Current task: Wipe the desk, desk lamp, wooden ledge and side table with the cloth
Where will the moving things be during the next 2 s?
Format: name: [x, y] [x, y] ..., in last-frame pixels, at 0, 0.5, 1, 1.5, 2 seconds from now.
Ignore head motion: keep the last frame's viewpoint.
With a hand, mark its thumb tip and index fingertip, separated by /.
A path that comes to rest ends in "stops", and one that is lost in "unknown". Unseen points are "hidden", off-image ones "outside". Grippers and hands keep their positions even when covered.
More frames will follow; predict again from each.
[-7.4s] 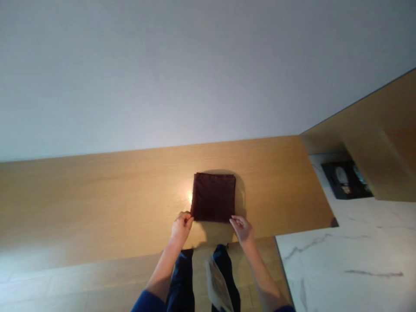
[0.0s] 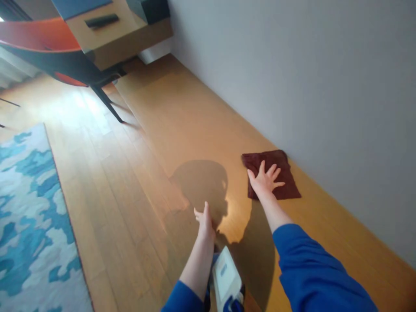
dark reddish-brown cloth: [270, 174] [228, 151] [196, 178] [177, 145] [189, 122]
right hand: [247, 170]/[259, 162] [217, 158]/[219, 147] [204, 189]/[191, 180] [176, 158]/[174, 150] [177, 125]/[186, 121]

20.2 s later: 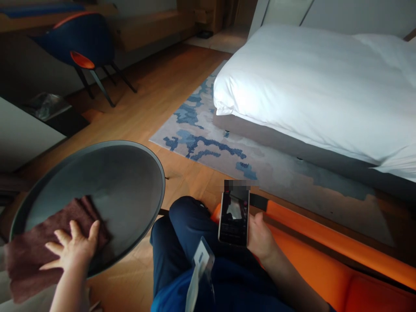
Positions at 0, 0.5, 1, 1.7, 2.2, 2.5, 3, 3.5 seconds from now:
dark reddish-brown cloth: [55, 245] [100, 202] [90, 208] [72, 228] stops
smartphone: [234, 214] [235, 216] [229, 209] [220, 197] [222, 211] [222, 220] [221, 217] [220, 216]
left hand: [93, 221]/[75, 221] [131, 186]/[116, 183] [121, 190]/[101, 189] [225, 243]/[206, 206] [212, 226]/[211, 216] [193, 217]/[216, 203] [195, 213]/[218, 202] [196, 212]/[216, 201]

